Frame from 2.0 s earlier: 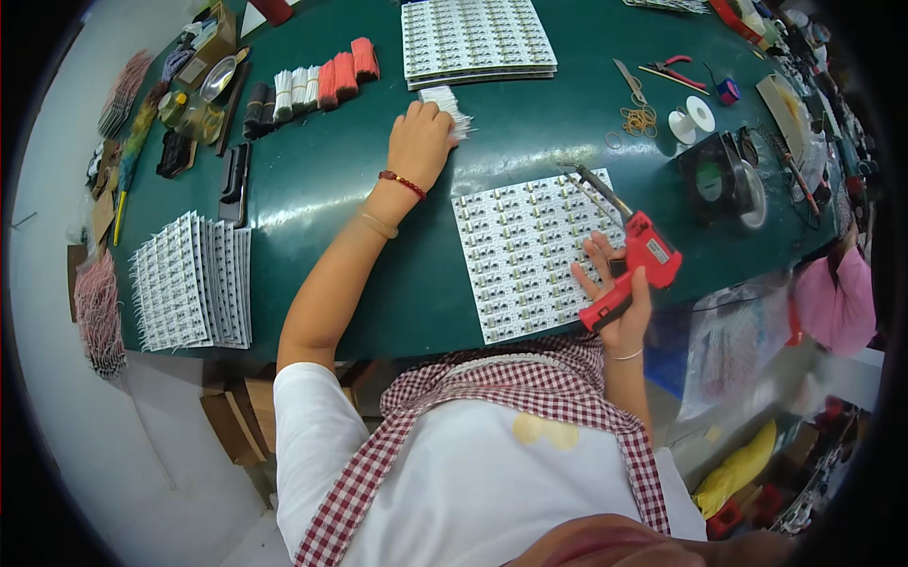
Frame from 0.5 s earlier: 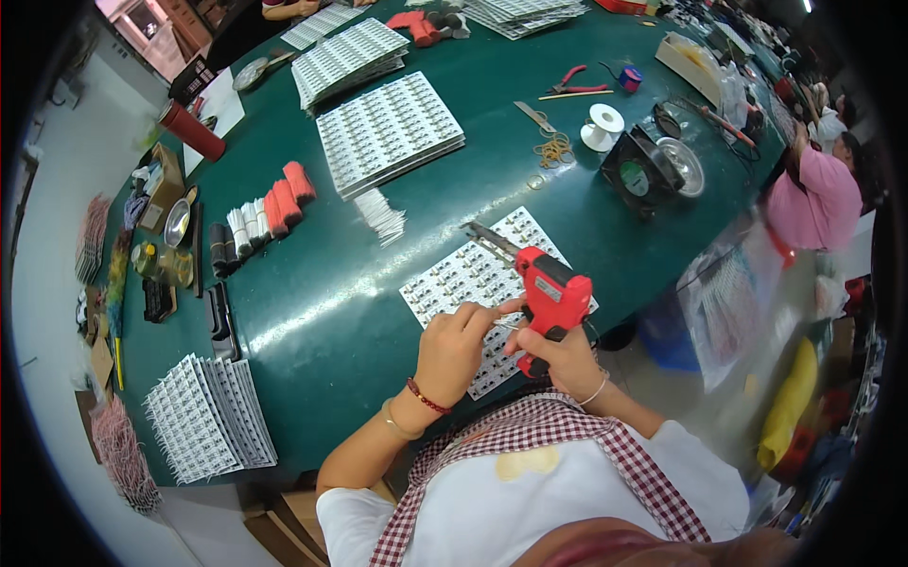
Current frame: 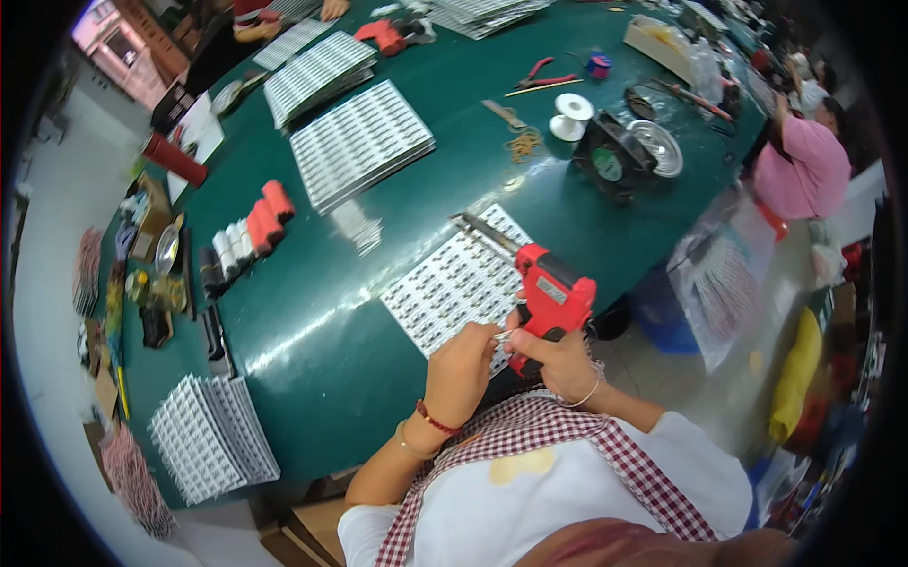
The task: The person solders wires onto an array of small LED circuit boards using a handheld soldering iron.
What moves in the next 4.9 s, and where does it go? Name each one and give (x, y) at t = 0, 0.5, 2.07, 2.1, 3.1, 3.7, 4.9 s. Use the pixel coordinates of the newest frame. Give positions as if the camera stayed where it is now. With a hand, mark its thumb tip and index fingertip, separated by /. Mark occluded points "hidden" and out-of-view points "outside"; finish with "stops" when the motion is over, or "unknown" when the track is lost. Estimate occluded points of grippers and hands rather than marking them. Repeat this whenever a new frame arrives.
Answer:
red soldering gun: (546, 283) (533, 282) (512, 309) (518, 299) (490, 300) (496, 295) (503, 309)
small bunch of white wires: (502, 337) (492, 345) (473, 354) (465, 353) (389, 309) stops
left hand: (493, 347)/(499, 332) (481, 350)/(490, 339) (458, 357)/(459, 351) (454, 354)/(455, 349) (375, 319)/(382, 302) stops
right hand: (514, 334)/(513, 318) (505, 338)/(505, 319) (485, 362)/(486, 322) (490, 358)/(490, 321) (488, 349)/(495, 339) (492, 345)/(496, 339) (500, 354)/(502, 348)

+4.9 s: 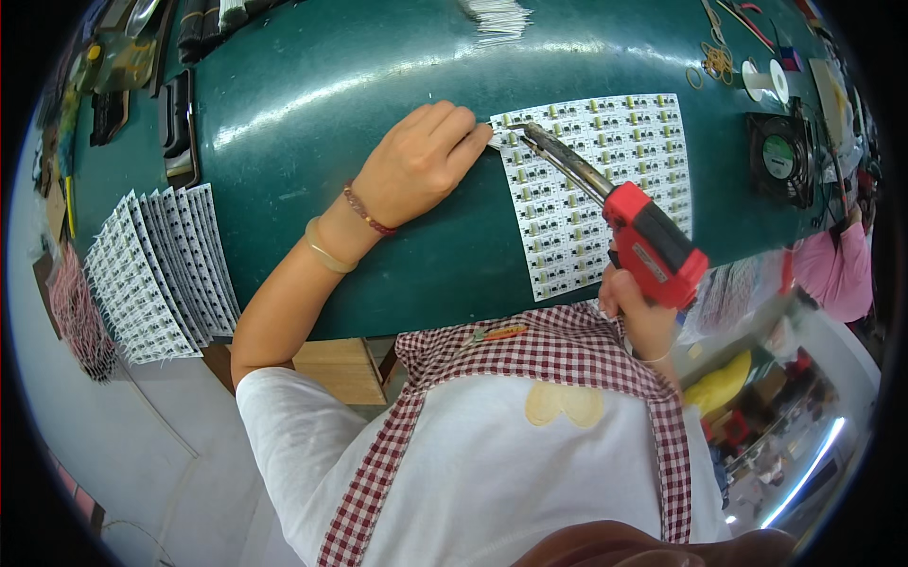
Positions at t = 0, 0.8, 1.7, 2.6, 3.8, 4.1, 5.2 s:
red soldering gun: (637, 223) (641, 231) (642, 240) (633, 246) (635, 254) (637, 255) (625, 263)
small bunch of white wires: (495, 142) (497, 146) (498, 150) (499, 156) (499, 165) stops
left hand: (464, 148)/(484, 130) (468, 151)/(487, 131) (468, 156)/(486, 139) (470, 159)/(487, 143) (471, 176)/(493, 155) (464, 178)/(490, 160) (474, 182)/(493, 162)
right hand: (609, 273)/(609, 263) (613, 275)/(610, 268) (611, 284)/(613, 251) (602, 289)/(597, 286) (602, 300)/(598, 303) (605, 298)/(601, 305) (598, 305)/(596, 299)

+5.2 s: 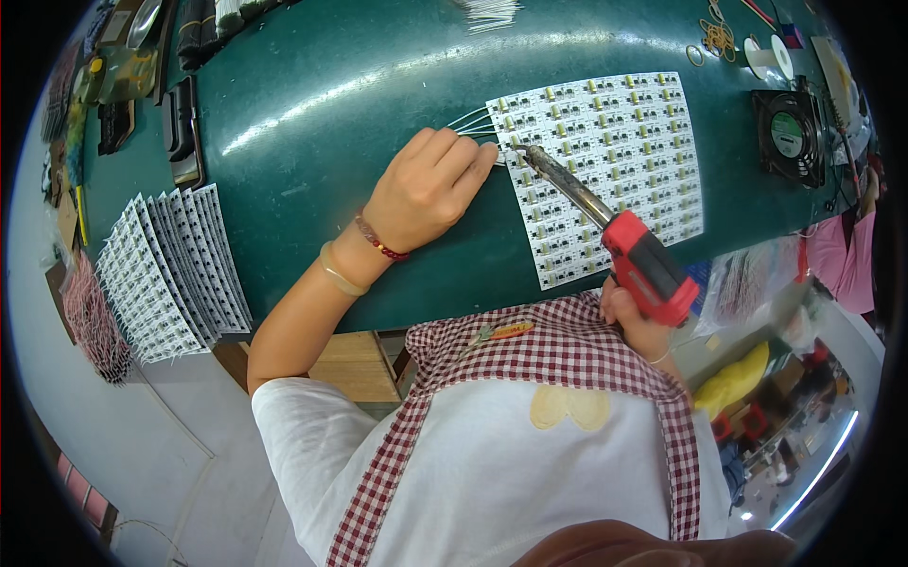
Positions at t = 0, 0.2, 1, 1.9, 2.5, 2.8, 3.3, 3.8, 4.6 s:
red soldering gun: (634, 248) (628, 246) (654, 250) (630, 249) (639, 255) (633, 257) (635, 259) (635, 262) (638, 266)
small bunch of white wires: (499, 157) (500, 158) (473, 177) (492, 185) (494, 187) (494, 189) (494, 191) (495, 202) (496, 202)
left hand: (474, 169)/(492, 148) (474, 171)/(487, 149) (445, 190)/(466, 164) (462, 207)/(483, 178) (466, 205)/(484, 179) (465, 207)/(483, 181) (468, 207)/(483, 183) (465, 216)/(488, 192) (468, 214)/(488, 189)
right hand: (608, 292)/(605, 286) (605, 288)/(605, 290) (624, 292)/(619, 298) (603, 297)/(605, 292) (608, 303)/(609, 291) (605, 305)/(606, 287) (605, 304)/(606, 288) (607, 310)/(606, 302) (607, 310)/(608, 292)

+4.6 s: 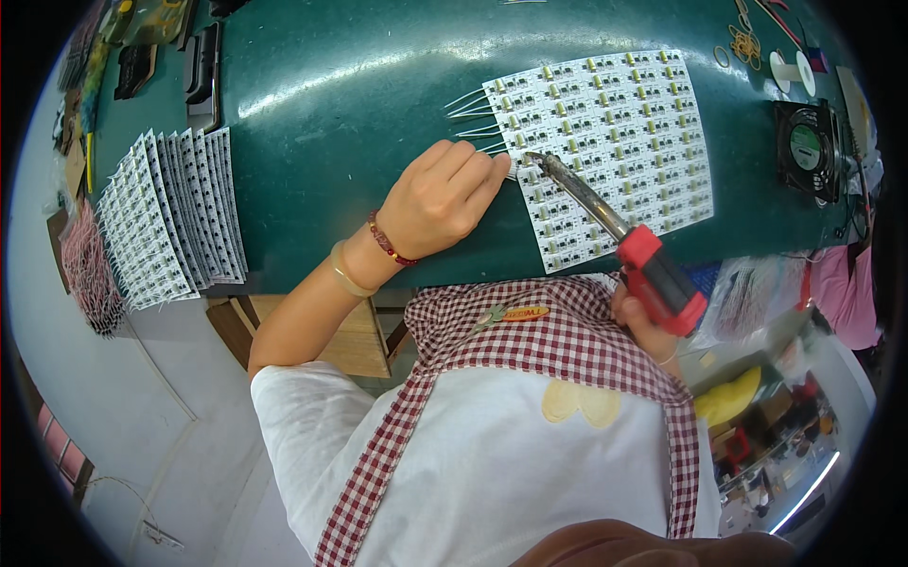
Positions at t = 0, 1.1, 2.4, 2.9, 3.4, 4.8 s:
small bunch of white wires: (511, 172) (513, 178) (514, 187) (517, 189) stops
left hand: (481, 181)/(505, 157) (488, 186)/(507, 163) (485, 199)/(507, 176) (487, 200)/(508, 180) (485, 196)/(507, 180) (492, 199)/(509, 184)

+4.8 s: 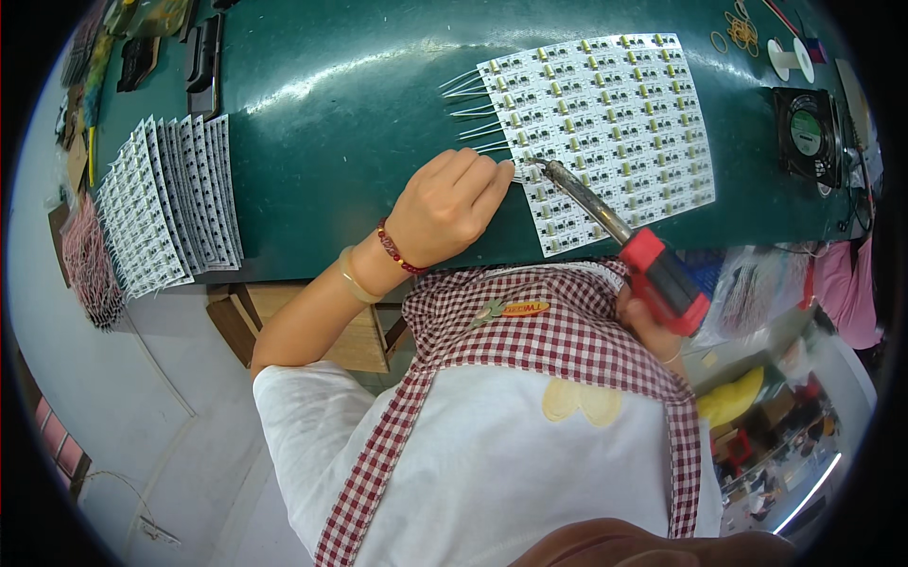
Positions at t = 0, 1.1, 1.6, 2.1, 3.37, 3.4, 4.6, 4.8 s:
red soldering gun: (650, 262) (648, 271) (653, 269) (721, 240) (729, 214) (724, 212) (652, 221) (649, 229)
small bunch of white wires: (515, 177) (520, 183) (519, 185) (487, 184) (542, 209) (550, 210) (615, 256) (616, 260)
left hand: (490, 183)/(507, 167) (491, 195)/(513, 174) (493, 196)/(512, 175) (459, 195)/(478, 177) (549, 210)/(554, 205) (554, 209)/(560, 204) (604, 259)/(611, 251) (604, 263)/(612, 255)
right hand: (615, 303)/(619, 285) (617, 309)/(621, 289) (622, 309)/(623, 298) (709, 284)/(691, 235) (710, 232)/(700, 196) (693, 236)/(687, 201) (619, 264)/(641, 236) (620, 272)/(652, 235)

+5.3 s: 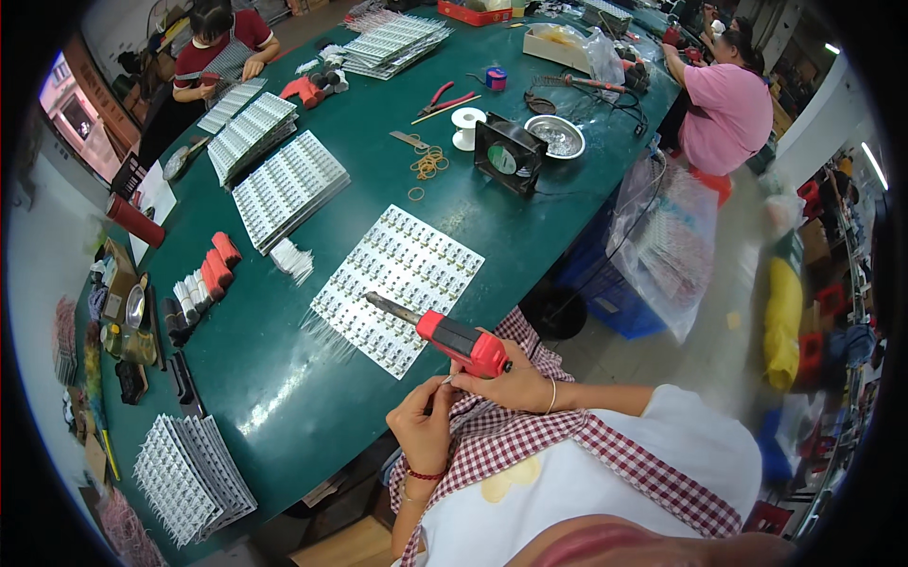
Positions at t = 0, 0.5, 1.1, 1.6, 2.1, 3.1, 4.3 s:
red soldering gun: (447, 335) (432, 337) (419, 344) (459, 318) (454, 307) (488, 347) (500, 340)
small bunch of white wires: (448, 380) (439, 372) (425, 371) (442, 361) (437, 371) (372, 356) (377, 361)
left hand: (445, 384)/(446, 379) (436, 377)/(439, 375) (423, 377)/(420, 373) (431, 368)/(426, 362) (424, 382)/(421, 373) (366, 374)/(365, 354) (368, 378)/(368, 358)
right hand: (454, 379)/(452, 351) (446, 373)/(441, 338) (442, 381)/(426, 339) (448, 365)/(447, 342) (447, 362)/(444, 330) (490, 384)/(490, 374) (500, 379)/(507, 386)

